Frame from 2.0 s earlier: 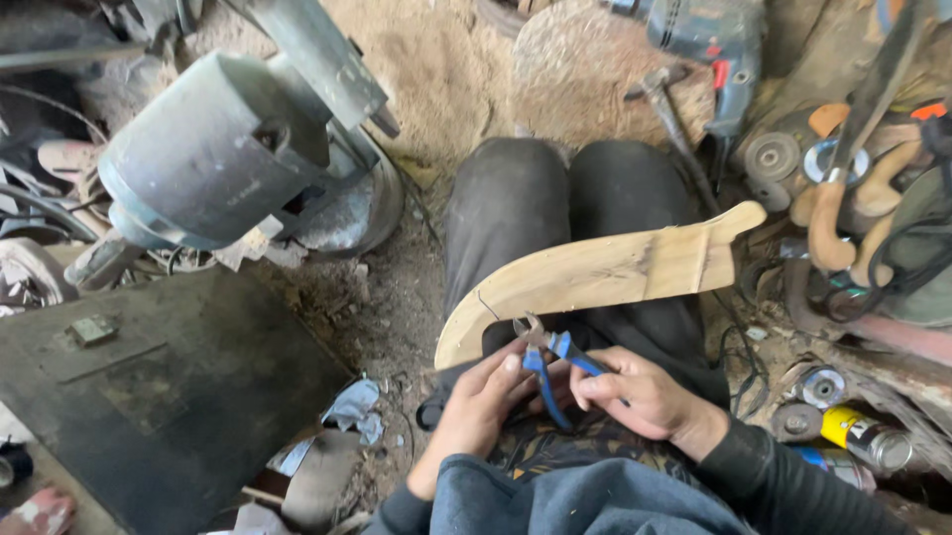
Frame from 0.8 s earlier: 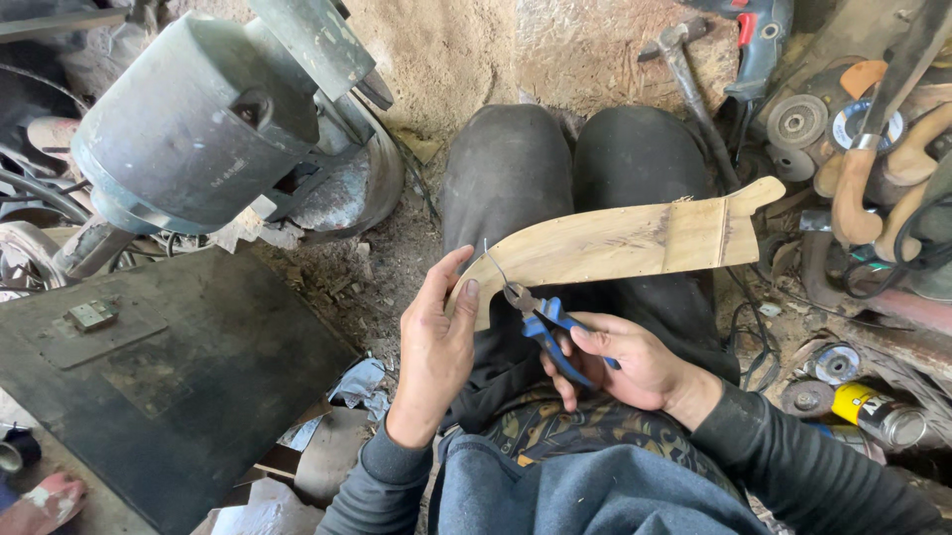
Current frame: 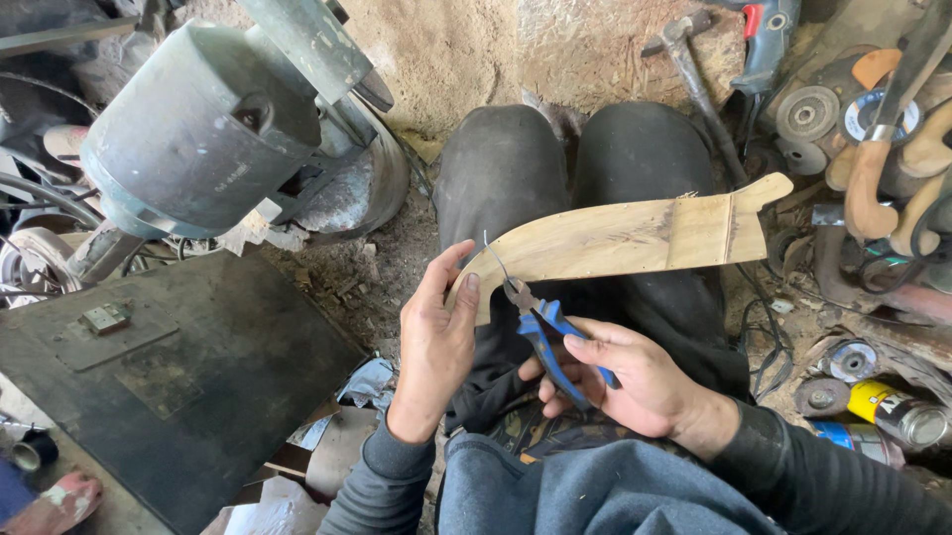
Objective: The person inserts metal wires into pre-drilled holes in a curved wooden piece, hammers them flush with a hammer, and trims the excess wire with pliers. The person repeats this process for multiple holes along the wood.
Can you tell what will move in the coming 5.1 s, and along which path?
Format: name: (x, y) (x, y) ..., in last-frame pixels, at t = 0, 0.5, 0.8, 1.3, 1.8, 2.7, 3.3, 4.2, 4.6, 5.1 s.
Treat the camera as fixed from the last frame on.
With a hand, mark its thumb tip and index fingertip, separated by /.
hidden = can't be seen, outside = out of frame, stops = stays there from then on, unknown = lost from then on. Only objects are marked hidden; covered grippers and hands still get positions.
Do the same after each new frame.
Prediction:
curved wooden piece: (617, 238) (617, 232) (617, 229) (569, 311) stops
blue-handled pliers: (544, 324) (540, 320) (540, 313) (529, 306) (589, 335) (459, 308) stops
metal hammer: (701, 95) (701, 95) (701, 95) (701, 95) (701, 95) (651, 113) (548, 130) (474, 124) (460, 112) (446, 116)
thin metal wire: (495, 257) (497, 242) (498, 233) (488, 228) (510, 209) (508, 114) (488, 146) (447, 127) (440, 122) (431, 118)
left hand: (475, 277)/(468, 246) (477, 266)/(472, 235) (479, 255)/(476, 226) (506, 242)/(502, 220) (520, 209)/(529, 190) (513, 106)/(510, 104) (480, 127)/(485, 131) (447, 118)/(443, 115) (433, 124)/(434, 113) (425, 120)/(425, 111)
right hand: (574, 335)/(533, 333) (572, 325)/(524, 327) (574, 304)/(519, 329) (563, 283)/(527, 333) (617, 383)/(615, 323) (640, 136)/(659, 141) (552, 151)/(571, 156) (485, 131)/(504, 143) (478, 124)/(499, 136) (463, 123)/(488, 129)

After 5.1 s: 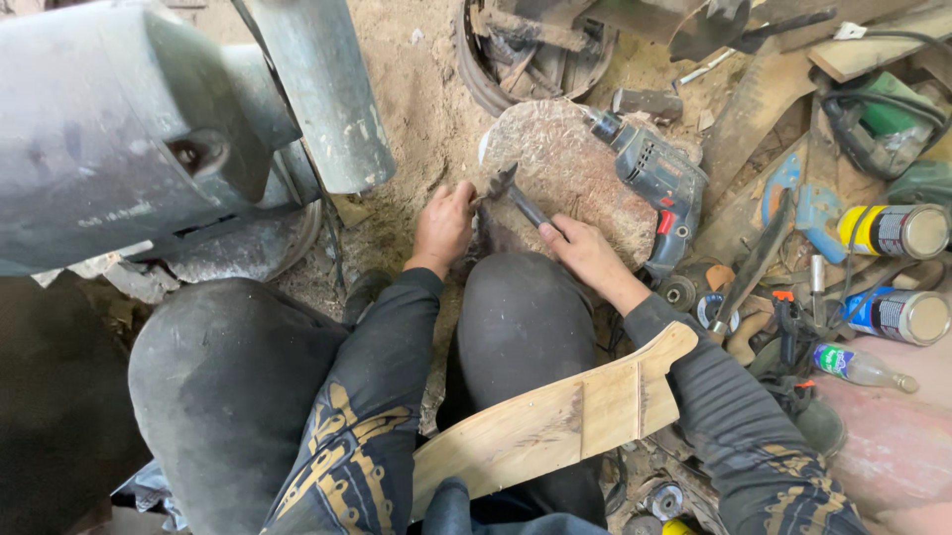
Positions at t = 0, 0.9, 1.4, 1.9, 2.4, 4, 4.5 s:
curved wooden piece: (533, 431) (533, 431) (533, 431) (533, 431) (533, 431) (512, 229) (566, 285)
metal hammer: (528, 208) (521, 189) (651, 296) stops
thin metal wire: (482, 198) (478, 191) (654, 186) (671, 371) (647, 354) hidden (647, 399)
left hand: (472, 196)/(477, 188) (483, 190)/(492, 202) (639, 201)/(633, 198) (672, 394)/(654, 362) (622, 380)/(620, 370) (564, 375)/(519, 286) (614, 426)/(630, 364)
right hand: (531, 219)/(550, 233) (520, 195)/(539, 201) (799, 186)/(772, 180) (663, 378)/(660, 361) (649, 350)/(656, 344) outside (654, 421)/(664, 428)

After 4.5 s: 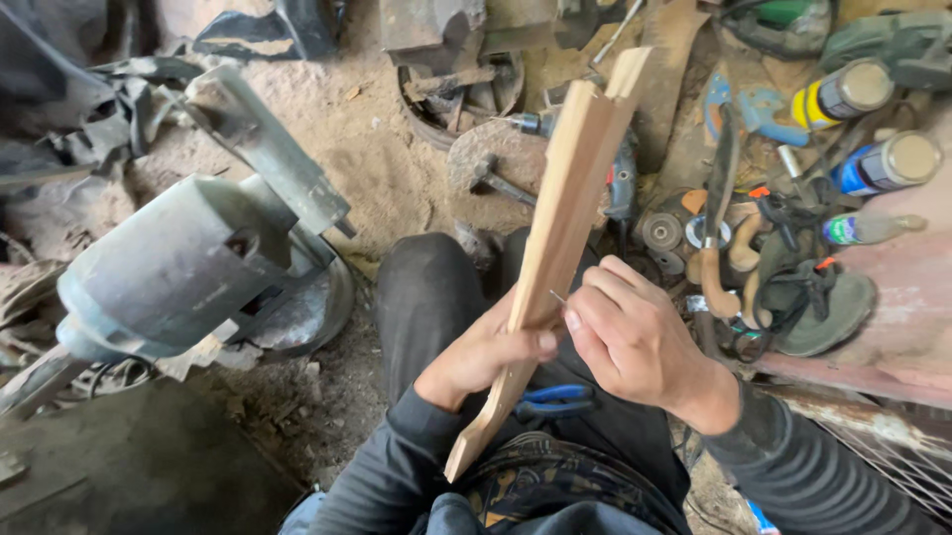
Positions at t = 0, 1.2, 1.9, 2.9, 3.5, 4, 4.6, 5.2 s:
curved wooden piece: (547, 260) (566, 285) (570, 308) (562, 317) (560, 332) (552, 328) (553, 298) (563, 278)
thin metal wire: (559, 299) (570, 328) (575, 350) (571, 349) (578, 362) (575, 354) (585, 307) (594, 296)
left hand: (558, 338)/(572, 288) (556, 391)/(560, 275) (567, 411)/(564, 301) (559, 399)/(536, 300) (557, 424)/(560, 319) (554, 415)/(543, 309) (559, 367)/(546, 261) (562, 357)/(543, 243)
right hand: (573, 315)/(582, 317) (583, 351)/(602, 343) (580, 360)/(602, 364) (583, 351)/(569, 368) (619, 381)/(600, 362) (593, 370)/(584, 382) (596, 325)/(596, 341) (609, 306)/(603, 322)

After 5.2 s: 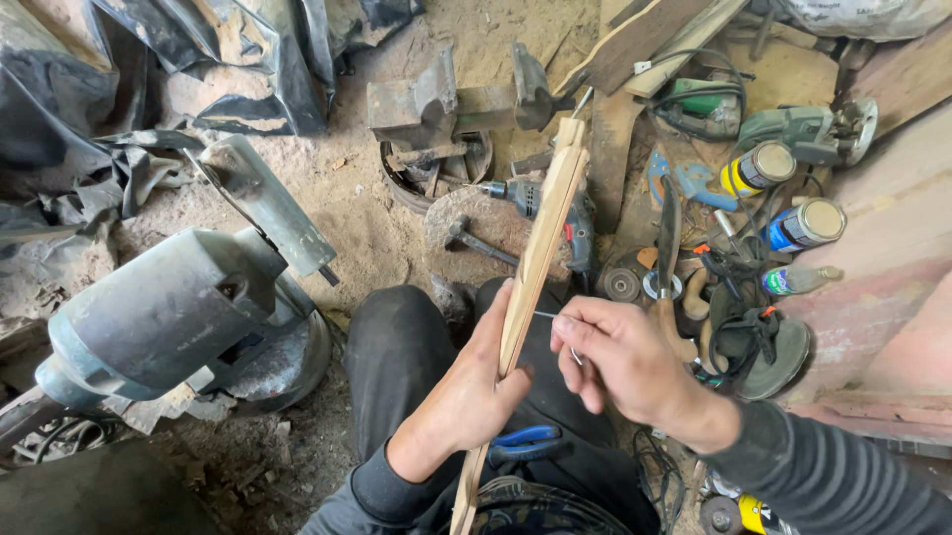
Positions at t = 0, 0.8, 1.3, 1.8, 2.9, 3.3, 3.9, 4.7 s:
curved wooden piece: (524, 300) (529, 306) (528, 316) (530, 303) (556, 336) (552, 331) (555, 334) (559, 338)
thin metal wire: (552, 317) (551, 321) (549, 322) (562, 323) (569, 369) (569, 356) (573, 362) (573, 368)
left hand: (527, 373)/(506, 271) (531, 380)/(517, 287) (528, 388)/(524, 295) (535, 368)/(521, 283) (560, 389)/(566, 337) (562, 373)/(567, 317) (566, 385)/(567, 317) (567, 386)/(573, 327)
right hand: (564, 324)/(561, 339) (567, 328)/(572, 334) (558, 330)/(569, 343) (575, 325)/(566, 352) (579, 376)/(587, 389) (582, 364)/(574, 392) (581, 359)/(581, 375) (577, 376)/(581, 403)

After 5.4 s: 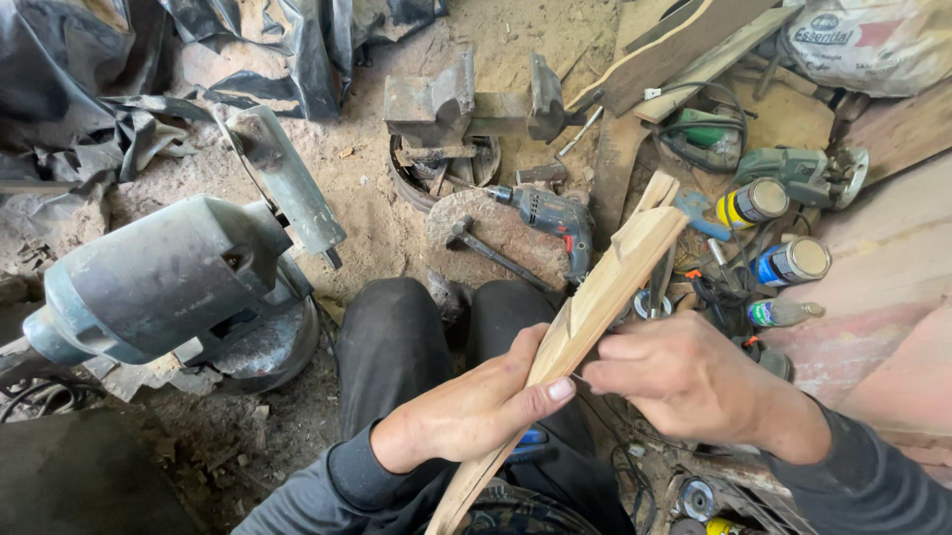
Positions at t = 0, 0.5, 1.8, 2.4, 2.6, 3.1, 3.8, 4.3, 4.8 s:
curved wooden piece: (565, 345) (554, 346) (557, 355) (558, 352) (516, 286) (470, 261) (554, 323) (556, 333) (472, 260)
thin metal wire: (577, 377) (567, 378) (574, 387) (583, 375) (552, 325) (563, 334) (584, 351) (579, 360) (520, 301)
left hand: (565, 385)/(562, 332) (552, 386)/(559, 336) (569, 400)/(558, 348) (571, 391)/(545, 320) (540, 364)/(512, 268) (515, 297)/(474, 251) (572, 365)/(553, 291) (568, 368)/(557, 298) (510, 305)/(480, 234)
right hand: (606, 392)/(601, 382) (577, 394)/(558, 401) (581, 395)/(554, 392) (595, 376)/(580, 357) (540, 407)/(535, 376) (534, 528)/(530, 503) (587, 354)/(581, 336) (596, 342)/(573, 353) (549, 378)/(550, 361)

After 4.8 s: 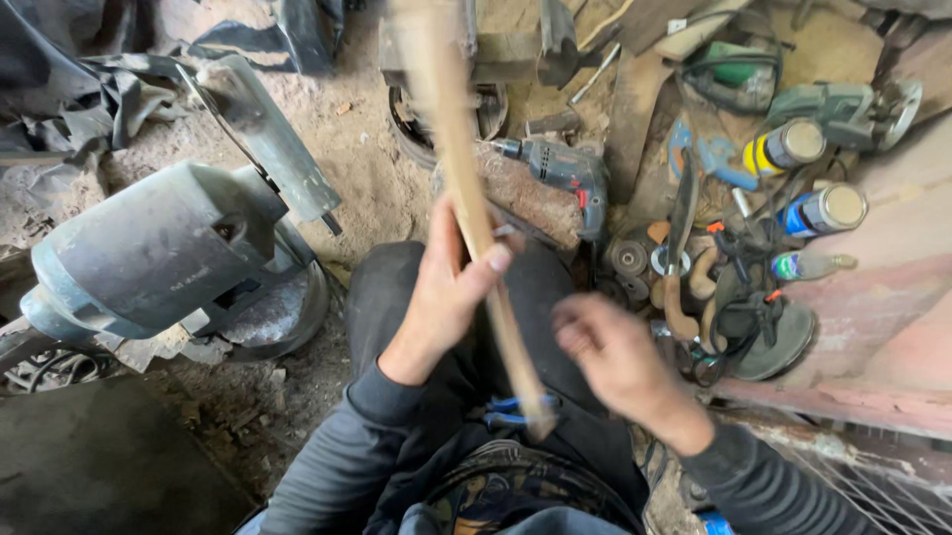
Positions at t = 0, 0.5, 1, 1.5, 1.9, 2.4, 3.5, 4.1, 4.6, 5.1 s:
curved wooden piece: (470, 208) (458, 270) (493, 291) (506, 289) (506, 289) (529, 289) (543, 303) stops
blue-handled pliers: (509, 412) (521, 422) (561, 396) (530, 377) (541, 350) (536, 350) (550, 358) (686, 395) (671, 383) (663, 379)
thin metal wire: (504, 230) (504, 230) (504, 230) (504, 230) (590, 277) hidden (569, 264) (772, 341) hidden hidden
left hand: (511, 256)/(477, 178) (496, 287)/(466, 234) (510, 321)/(518, 306) (497, 343)/(500, 333) (501, 339)/(497, 344) (523, 304)/(516, 296) (522, 278)/(520, 279) (625, 351)/(622, 343) (688, 377)/(692, 370) (660, 370)/(665, 358)
right hand: (557, 333)/(558, 315) (535, 448)/(542, 412) (565, 428)/(556, 416) (526, 405)/(505, 402) (533, 374)/(535, 401) (531, 365)/(524, 395) (549, 364)/(514, 397) (634, 418)/(629, 407) (639, 367)/(651, 375) (724, 366)/(735, 369)

